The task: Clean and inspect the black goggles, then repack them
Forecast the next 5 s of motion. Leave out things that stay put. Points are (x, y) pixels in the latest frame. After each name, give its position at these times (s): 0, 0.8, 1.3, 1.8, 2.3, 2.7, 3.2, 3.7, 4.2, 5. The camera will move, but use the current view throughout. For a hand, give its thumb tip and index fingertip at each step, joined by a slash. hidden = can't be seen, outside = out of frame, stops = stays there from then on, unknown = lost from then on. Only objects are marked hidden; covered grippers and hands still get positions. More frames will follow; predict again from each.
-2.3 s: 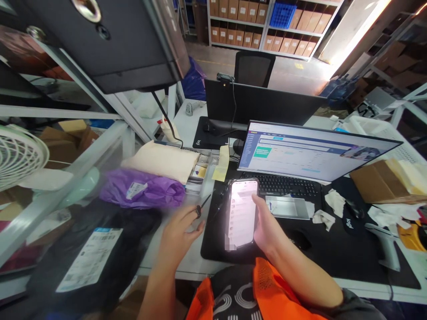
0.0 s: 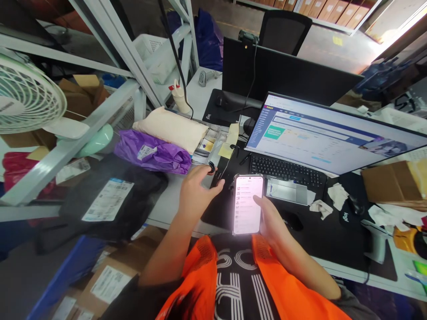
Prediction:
smartphone in clear case: (248, 204) (250, 198) (247, 188) (248, 187) (252, 188) (255, 190) (261, 173) (221, 181) (214, 180) (212, 185)
black-rimmed clear protective glass: (223, 167) (221, 168) (214, 168) (214, 168) (215, 170) (219, 174) (216, 169) hidden hidden hidden
left hand: (220, 179)/(217, 173) (215, 180)/(215, 174) (208, 181)/(208, 174) (208, 181)/(208, 174) (209, 182)/(209, 176) (210, 184)/(212, 179) (204, 182)/(205, 179) (204, 180)/(208, 177) (196, 184)/(208, 174) (199, 180)/(207, 172)
right hand: (252, 195)/(246, 193) (261, 186)/(248, 187) (257, 212)/(249, 179) (258, 222)/(248, 177) (252, 211)/(251, 183) (258, 208)/(254, 183) (278, 190)/(266, 175) (234, 202)/(218, 177) (220, 205)/(213, 177) (219, 212)/(210, 179)

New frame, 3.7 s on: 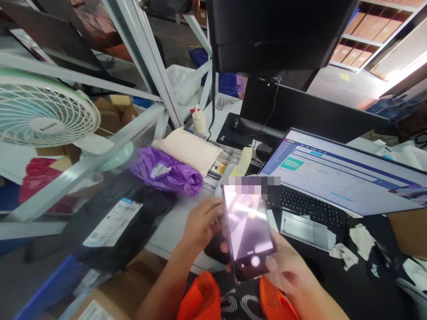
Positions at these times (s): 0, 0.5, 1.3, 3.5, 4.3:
smartphone in clear case: (248, 230) (237, 225) (234, 228) hidden (236, 234)
left hand: (220, 215)/(226, 212) (210, 216)/(224, 206) (214, 212)/(224, 205) (216, 221)/(220, 222) (218, 224)/(221, 220)
right hand: (268, 268)/(243, 222) (246, 263)/(235, 219) (243, 270)/(230, 219) unknown

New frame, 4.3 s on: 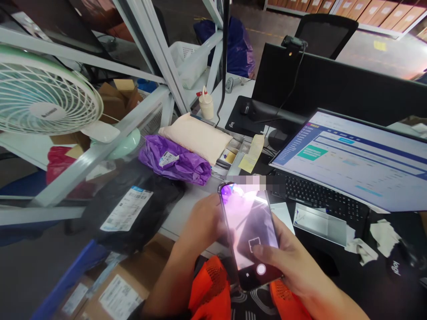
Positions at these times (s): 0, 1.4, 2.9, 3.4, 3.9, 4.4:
smartphone in clear case: (250, 233) (286, 221) (364, 224) (361, 227) (354, 230) (346, 230)
black-rimmed clear protective glass: hidden (250, 187) (260, 204) (262, 207) (258, 202) (257, 200)
left hand: (228, 217)/(231, 212) (247, 199)/(244, 190) (239, 216)/(242, 217) (238, 218)/(241, 221) (236, 212)/(239, 213) (238, 214)/(240, 214)
right hand: (252, 248)/(248, 225) (277, 251)/(285, 210) (416, 262)/(354, 218) (397, 254)/(356, 213) (384, 254)/(351, 216) (371, 259)/(340, 213)

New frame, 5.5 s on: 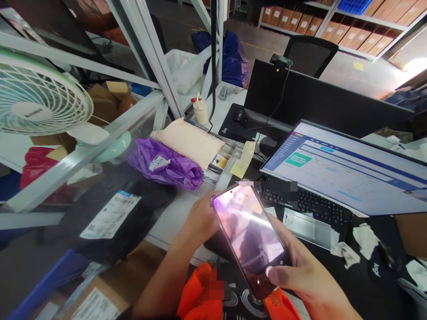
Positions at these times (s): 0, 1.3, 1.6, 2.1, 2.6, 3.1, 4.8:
smartphone in clear case: (251, 237) (248, 229) (248, 231) (244, 229) (244, 230) (244, 231) (245, 234)
left hand: (225, 212)/(231, 204) (218, 211)/(228, 204) (223, 211)/(229, 202) (220, 211)/(225, 208) (225, 211)/(232, 206) (221, 214)/(227, 209) (221, 217)/(227, 213)
right hand: (271, 277)/(253, 211) (263, 261)/(252, 210) (262, 263)/(248, 210) (257, 261)/(246, 211) (257, 264)/(244, 212) (255, 262)/(246, 211) (257, 264)/(247, 215)

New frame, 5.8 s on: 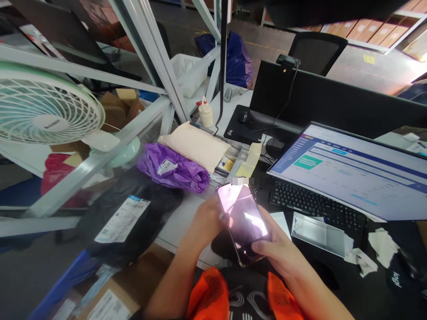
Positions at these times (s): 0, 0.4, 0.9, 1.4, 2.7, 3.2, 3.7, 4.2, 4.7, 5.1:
smartphone in clear case: (248, 221) (244, 210) (245, 208) (249, 204) (254, 207) (256, 205) stops
left hand: (221, 213)/(230, 204) (224, 207)/(233, 197) (226, 204)/(234, 194) (229, 201)/(239, 190) (235, 200)/(241, 192) (236, 199)/(246, 189) (236, 201)/(247, 191) (235, 199)/(247, 189) stops

